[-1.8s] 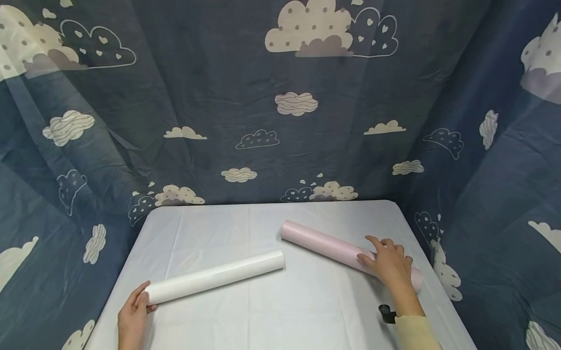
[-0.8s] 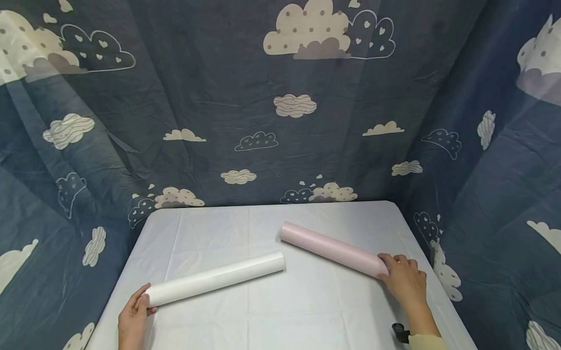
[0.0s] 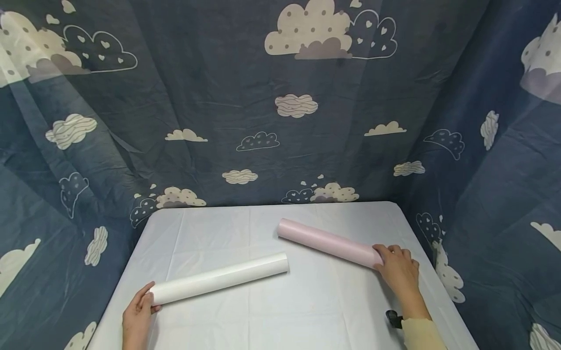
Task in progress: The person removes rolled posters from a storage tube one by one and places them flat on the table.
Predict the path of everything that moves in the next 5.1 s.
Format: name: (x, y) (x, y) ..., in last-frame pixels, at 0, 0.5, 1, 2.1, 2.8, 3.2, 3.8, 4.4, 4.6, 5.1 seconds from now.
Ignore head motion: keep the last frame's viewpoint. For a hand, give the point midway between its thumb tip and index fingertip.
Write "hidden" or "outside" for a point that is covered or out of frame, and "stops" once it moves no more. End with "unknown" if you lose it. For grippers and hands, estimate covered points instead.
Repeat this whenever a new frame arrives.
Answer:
pink rolled poster: (345, 249) (336, 242) (328, 235) (307, 226) (293, 221) (290, 220) (285, 219) stops
white-backed racing poster: (220, 279) (224, 278) (227, 278) (228, 277) (229, 278) (229, 278) (229, 278) (235, 277) (239, 277) (245, 276)
left hand: (162, 285) (165, 283) (168, 281) (167, 281) (169, 279) (169, 279) (169, 279) (175, 277) (179, 275) (187, 272)
right hand: (381, 255) (374, 246) (366, 238) (345, 224) (330, 219) (326, 216) (321, 215) (317, 213) (315, 214) (293, 248)

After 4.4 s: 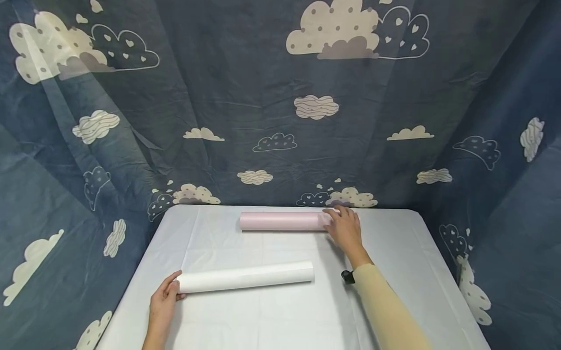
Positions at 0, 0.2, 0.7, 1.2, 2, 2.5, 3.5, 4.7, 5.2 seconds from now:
white-backed racing poster: (246, 278) (250, 278) (256, 277) (264, 278) (266, 280) (272, 281) (273, 287) (292, 288) (296, 289)
left hand: (188, 274) (191, 272) (199, 270) (213, 267) (235, 261) (265, 276) (270, 287) (290, 299) (298, 306)
right hand: (332, 218) (330, 219) (307, 254) (306, 274) (311, 279) (312, 280) (315, 268) (311, 261) (306, 262)

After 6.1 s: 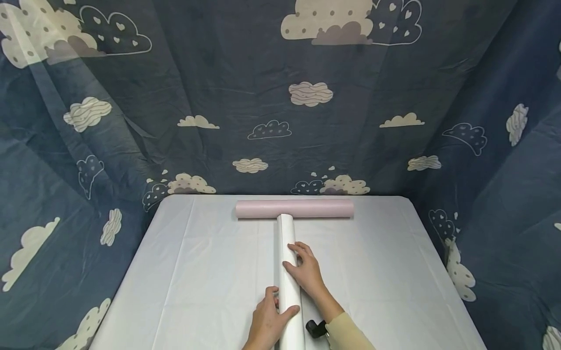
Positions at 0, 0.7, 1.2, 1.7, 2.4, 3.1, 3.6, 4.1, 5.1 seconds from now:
white-backed racing poster: (289, 279) (292, 279) (298, 279) (301, 280) (302, 281) (299, 280) (298, 279) (300, 279) (306, 281)
left hand: (297, 294) (297, 282) (316, 286) (322, 286) (326, 293) (319, 288) stops
right hand: (294, 252) (299, 252) (311, 250) (313, 254) (320, 267) (319, 269) (320, 269) (323, 271) (333, 271)

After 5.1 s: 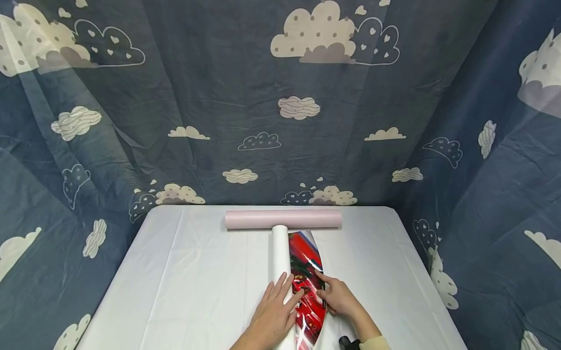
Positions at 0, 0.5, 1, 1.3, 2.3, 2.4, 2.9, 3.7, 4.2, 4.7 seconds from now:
left hand: (308, 298) (304, 295) (306, 295) (305, 297) (304, 301) (304, 302) (299, 301) (295, 295) stops
right hand: (322, 279) (327, 279) (329, 278) (331, 278) (340, 280) (340, 279) (341, 279) (342, 280) stops

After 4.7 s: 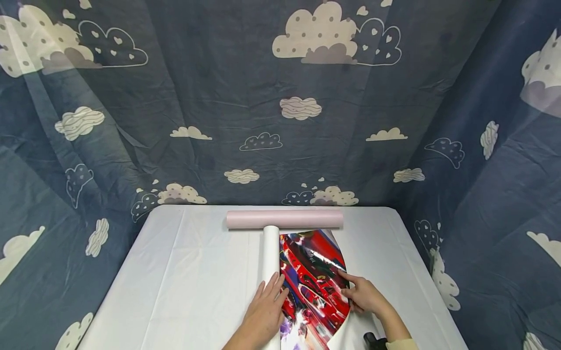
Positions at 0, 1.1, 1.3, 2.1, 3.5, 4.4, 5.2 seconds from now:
left hand: (293, 297) (287, 297) (288, 296) (284, 297) (267, 290) (260, 291) (245, 288)
right hand: (346, 280) (354, 280) (356, 281) (361, 278) (373, 279) (377, 280) (379, 277)

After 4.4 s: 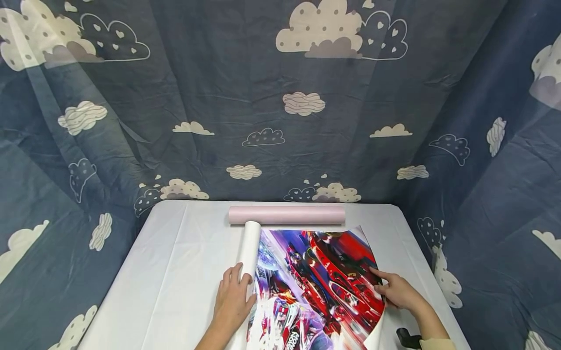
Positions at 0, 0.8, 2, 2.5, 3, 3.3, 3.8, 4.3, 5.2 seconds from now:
white-backed racing poster: (309, 292) (302, 292) (292, 292) (287, 292) (283, 291) (283, 285) (282, 291) stops
left hand: (262, 287) (247, 284) (219, 277) (208, 279) (204, 278) (198, 276) (188, 268) (190, 270) (195, 285)
right hand: (379, 278) (381, 274) (380, 275) (378, 280) (378, 284) (387, 282) (397, 277) (393, 279) (380, 288)

